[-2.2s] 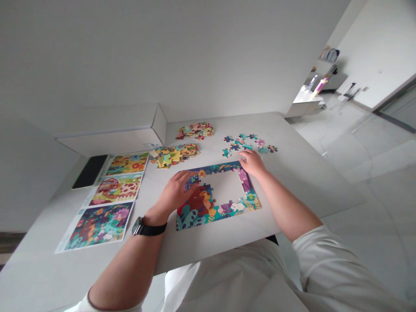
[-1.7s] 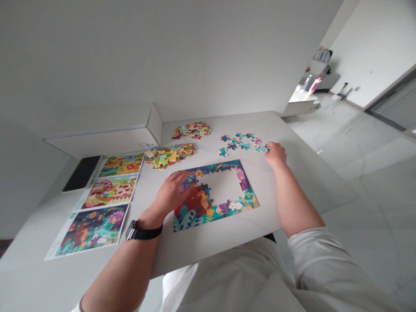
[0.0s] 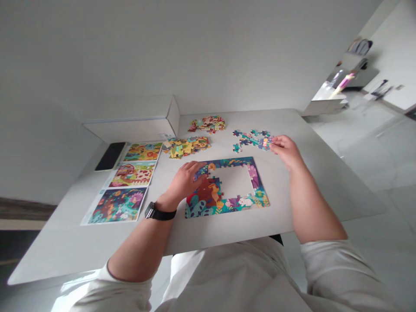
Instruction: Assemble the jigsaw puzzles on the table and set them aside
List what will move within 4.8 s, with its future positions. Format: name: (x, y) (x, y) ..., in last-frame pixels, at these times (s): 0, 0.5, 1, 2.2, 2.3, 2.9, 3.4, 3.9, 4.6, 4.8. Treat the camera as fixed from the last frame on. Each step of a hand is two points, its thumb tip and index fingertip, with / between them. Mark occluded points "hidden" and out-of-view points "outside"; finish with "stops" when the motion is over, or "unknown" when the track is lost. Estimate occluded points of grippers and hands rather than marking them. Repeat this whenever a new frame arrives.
orange and purple puzzle piece: (266, 142) (244, 154) (233, 163) (226, 172) stops
left hand: (206, 174)/(207, 165) (207, 175)/(209, 167) (215, 182)/(220, 174) (215, 185)/(221, 180) (215, 185)/(221, 180) (217, 186)/(223, 179) (207, 177)/(208, 170) (209, 180)/(207, 171) (208, 174)/(209, 172) (206, 173)/(208, 171)
right hand: (268, 145)/(271, 143) (245, 156)/(245, 151) (235, 167)/(234, 162) (229, 176)/(225, 172) (229, 175)/(225, 171) (228, 174)/(224, 172) (227, 177)/(222, 176) (233, 170)/(228, 169) (254, 149)/(251, 146) (249, 144)/(246, 140)

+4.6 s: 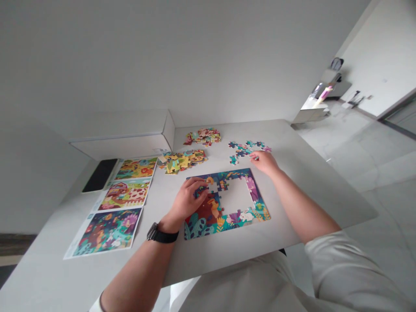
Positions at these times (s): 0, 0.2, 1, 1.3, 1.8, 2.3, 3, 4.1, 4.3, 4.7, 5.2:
dark blue puzzle piece: (240, 153) (240, 153) (241, 153) (241, 153) (237, 160) (219, 179) (215, 182) (212, 186) stops
left hand: (207, 190)/(208, 187) (205, 189)/(206, 186) (205, 188)/(207, 186) (203, 187)/(205, 184) (203, 185)/(207, 179) (212, 187)/(215, 179) (210, 189)/(214, 181) (202, 189)/(211, 183) stops
right hand: (250, 160)/(247, 157) (245, 155)/(242, 151) (245, 158)/(241, 152) (245, 159)/(241, 153) (237, 163)/(238, 154) (221, 181)/(217, 171) (220, 185)/(215, 175) (219, 190)/(216, 187) stops

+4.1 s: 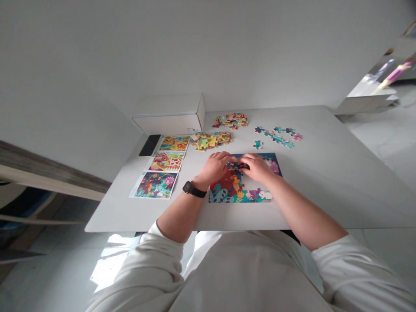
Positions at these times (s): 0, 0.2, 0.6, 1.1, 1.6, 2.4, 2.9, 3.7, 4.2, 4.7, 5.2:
left hand: (226, 165)/(233, 161) (228, 165)/(233, 161) (229, 167)/(233, 163) (229, 167)/(233, 163) (230, 166)/(232, 163) (230, 167)/(233, 163) (231, 167)/(233, 163) (237, 184)/(239, 165) (235, 193)/(238, 168) (233, 189)/(237, 166) (228, 163)/(229, 158)
right hand: (240, 169)/(238, 166) (240, 169)/(237, 167) (238, 170)/(235, 167) (239, 168)/(235, 167) (239, 168)/(236, 168) (239, 171)/(236, 170) (242, 168)/(236, 167) (256, 158)/(249, 154) (275, 184)/(266, 166) (272, 182)/(264, 166) (277, 152)/(272, 150)

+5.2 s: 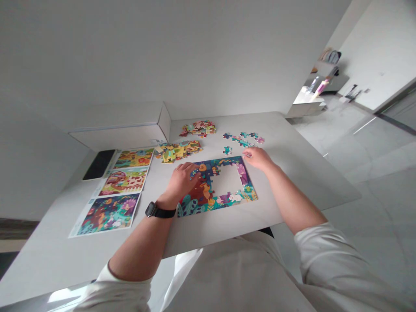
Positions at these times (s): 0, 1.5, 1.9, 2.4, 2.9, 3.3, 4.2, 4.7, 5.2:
pink flower puzzle piece: (260, 140) (260, 140) (260, 140) (261, 141) (264, 134) (240, 149) (236, 164) (235, 164) (237, 168)
left hand: (199, 174)/(200, 169) (201, 173)/(203, 174) (200, 173)/(202, 175) (201, 174)/(202, 176) (204, 175)/(206, 176) (219, 168)/(218, 159) (232, 170)/(233, 163) (231, 171)/(232, 164) (229, 172)/(231, 167)
right hand: (245, 157)/(241, 155) (247, 154)/(243, 152) (260, 153)/(256, 150) (261, 147)/(263, 144) (260, 135)/(266, 135) (239, 154)/(238, 147) (237, 168)/(234, 160) (235, 167)/(233, 161) (242, 160)/(240, 157)

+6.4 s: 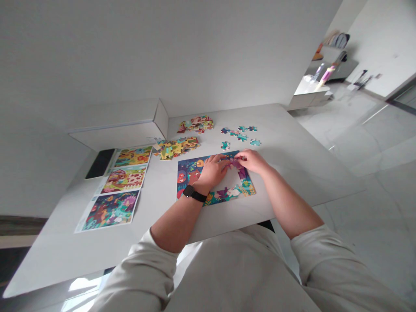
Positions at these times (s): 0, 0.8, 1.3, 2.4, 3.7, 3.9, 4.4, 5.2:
teal and pink puzzle piece: (234, 133) (234, 133) (234, 133) (234, 133) (235, 135) (233, 146) (224, 160) (223, 159)
left hand: (227, 167)/(231, 163) (224, 164)/(229, 158) (198, 170)/(200, 162) (206, 189)/(204, 168) (194, 163)/(196, 160) (208, 159)/(208, 157) (222, 164)/(216, 160) (221, 162)/(213, 160)
right hand: (239, 161)/(234, 160) (235, 164)/(232, 163) (238, 161)/(234, 159) (238, 164)/(233, 159) (237, 137)/(243, 135) (236, 148)/(242, 147) (226, 162)/(232, 160) (228, 162)/(231, 155)

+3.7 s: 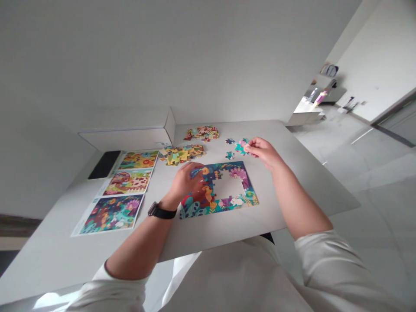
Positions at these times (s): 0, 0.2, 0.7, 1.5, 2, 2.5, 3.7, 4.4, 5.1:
teal and pink puzzle piece: (242, 146) (240, 157) (229, 170) (229, 169) (230, 172) (234, 175) (235, 182) stops
left hand: (201, 171)/(203, 168) (216, 168)/(215, 166) (228, 173)/(221, 169) (227, 172)/(219, 168) (228, 173)/(221, 170) (232, 185)/(234, 179) (231, 183)/(233, 178) (232, 185)/(234, 180) (224, 169)/(226, 166)
right hand: (244, 149)/(249, 147) (243, 159)/(248, 158) (232, 171)/(237, 170) (234, 172)/(236, 165) (234, 170)/(236, 168) (235, 177)/(237, 173) (241, 179)/(239, 177) (239, 181)/(238, 181) (239, 174)/(236, 174)

